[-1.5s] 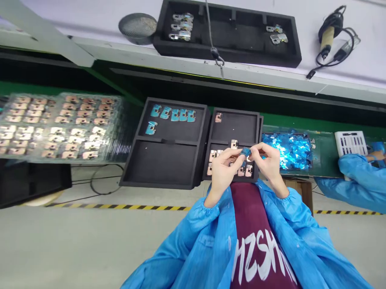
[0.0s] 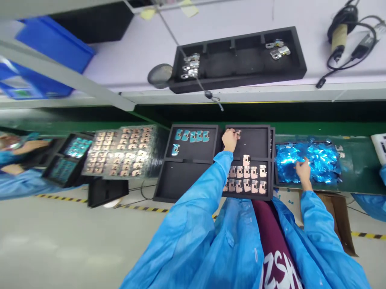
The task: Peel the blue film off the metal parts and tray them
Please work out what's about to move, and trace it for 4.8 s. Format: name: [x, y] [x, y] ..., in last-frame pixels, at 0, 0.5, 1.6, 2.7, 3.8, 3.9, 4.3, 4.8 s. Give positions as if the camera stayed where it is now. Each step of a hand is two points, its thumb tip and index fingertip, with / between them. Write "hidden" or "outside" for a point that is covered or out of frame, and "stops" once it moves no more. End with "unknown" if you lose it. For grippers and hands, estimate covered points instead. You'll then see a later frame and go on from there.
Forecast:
small metal part with peel-off blue film: [206, 136] [204, 135] [253, 159] [244, 137] [243, 132] stops
right hand: [297, 160]/[302, 159] [288, 163]/[291, 158] [253, 158]/[256, 158] [281, 158]/[281, 158] [288, 159]/[289, 155] [290, 161]/[290, 157] [292, 166]/[293, 162] [285, 160]/[284, 156]

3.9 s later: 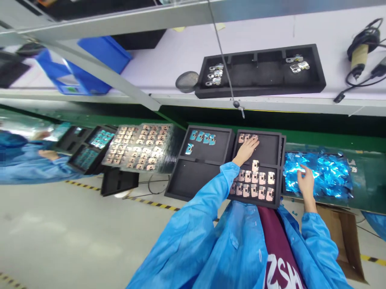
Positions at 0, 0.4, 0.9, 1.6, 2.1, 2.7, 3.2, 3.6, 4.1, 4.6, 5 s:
small metal part with peel-off blue film: [212, 140] [212, 140] [212, 140] [270, 166] [274, 165] [257, 149] [262, 141] stops
small metal part with peel-off blue film: [206, 139] [206, 139] [206, 139] [206, 139] [206, 139] [206, 139] [206, 139] [207, 138] [234, 144] [274, 166] [275, 164]
left hand: [250, 147]/[257, 143] [214, 144]/[209, 142] [215, 142]/[211, 142] [269, 167]/[268, 168] [272, 170]/[273, 164] [255, 149]/[255, 147] [260, 141]/[261, 141] [210, 141]/[208, 139] [233, 147]/[231, 146] [272, 167]/[272, 169] [276, 169]/[276, 166]
right hand: [299, 171]/[300, 166] [301, 175]/[302, 172] [295, 169]/[294, 165] [274, 165]/[270, 169] [279, 169]/[274, 166] [298, 169]/[297, 170] [304, 173]/[308, 168] [299, 174]/[301, 169] [282, 169]/[282, 162] [277, 167]/[277, 171] [281, 166]/[277, 161]

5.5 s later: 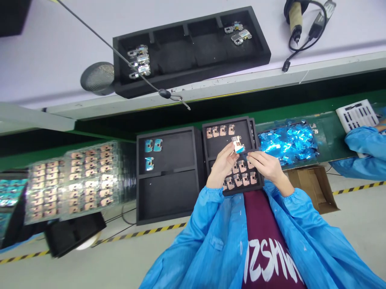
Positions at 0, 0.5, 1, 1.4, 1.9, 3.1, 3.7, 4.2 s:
small metal part with peel-off blue film: [238, 144] [239, 128] [236, 126] stops
small metal part with peel-off blue film: [158, 145] [158, 145] [158, 145] [158, 145] hidden [244, 147] [243, 128] [244, 126]
left hand: [235, 144]/[235, 142] [237, 128]/[237, 127] [235, 136]/[242, 130] [195, 138]/[196, 129] unknown
right hand: [253, 161]/[245, 160] [276, 144]/[276, 145] [274, 146]/[275, 142] [274, 149]/[275, 144] [271, 149]/[271, 144] [252, 152]/[243, 151] [278, 149]/[277, 151] [283, 144]/[283, 144]

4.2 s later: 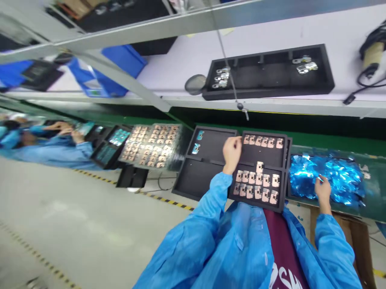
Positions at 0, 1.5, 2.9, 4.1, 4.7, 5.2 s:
small metal part with peel-off blue film: [196, 149] [274, 167] [245, 149] stops
small metal part with peel-off blue film: [200, 136] [200, 136] [200, 136] [199, 135] [222, 143] [278, 170]
left hand: [237, 141]/[240, 138] [277, 170]/[276, 167] [242, 149]/[245, 147] [204, 140]/[202, 139] [223, 148]/[219, 145] [279, 173]/[277, 171]
right hand: [316, 175]/[316, 175] [281, 166]/[278, 164] [302, 170]/[303, 171] [313, 174]/[314, 170] [308, 171]/[310, 165] [278, 172]/[279, 169]

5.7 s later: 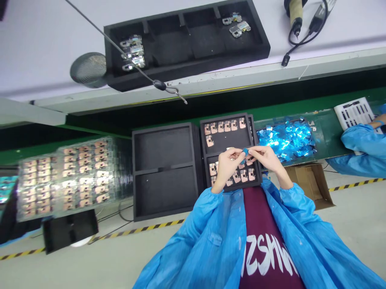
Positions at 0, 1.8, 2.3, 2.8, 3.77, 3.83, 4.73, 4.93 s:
small metal part with peel-off blue film: [246, 152] [216, 139] stops
black two-compartment tray: [165, 169] [165, 169] [195, 158] [225, 147] [309, 140] [314, 140] [308, 142] [308, 142]
small metal part with peel-off blue film: hidden hidden hidden hidden hidden hidden [180, 172] [194, 167]
left hand: [247, 153]/[246, 154] [183, 160]/[184, 154] unknown
right hand: [248, 152]/[245, 152] [272, 144]/[276, 137] [219, 172]/[218, 160] [269, 161]/[269, 150] [328, 147]/[332, 145] [328, 147]/[333, 144] [272, 159]/[275, 149] [245, 169]/[244, 159]

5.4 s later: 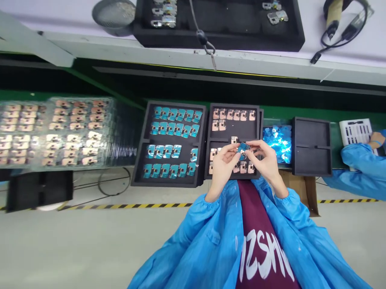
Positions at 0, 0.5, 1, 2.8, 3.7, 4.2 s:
small metal part with peel-off blue film: [242, 149] [257, 149] [263, 148] [229, 125] stops
small metal part with peel-off blue film: [194, 131] [194, 131] [194, 131] [193, 129] [252, 143] [250, 143]
left hand: [242, 154]/[238, 148] [250, 151]/[249, 151] [254, 151]/[252, 148] [195, 134]/[193, 131] [252, 142]/[250, 145] [251, 147]/[249, 141]
right hand: [246, 150]/[247, 145] [257, 147]/[252, 146] [260, 155]/[254, 153] [278, 144]/[281, 141] [253, 138]/[252, 143] [254, 142]/[251, 141]

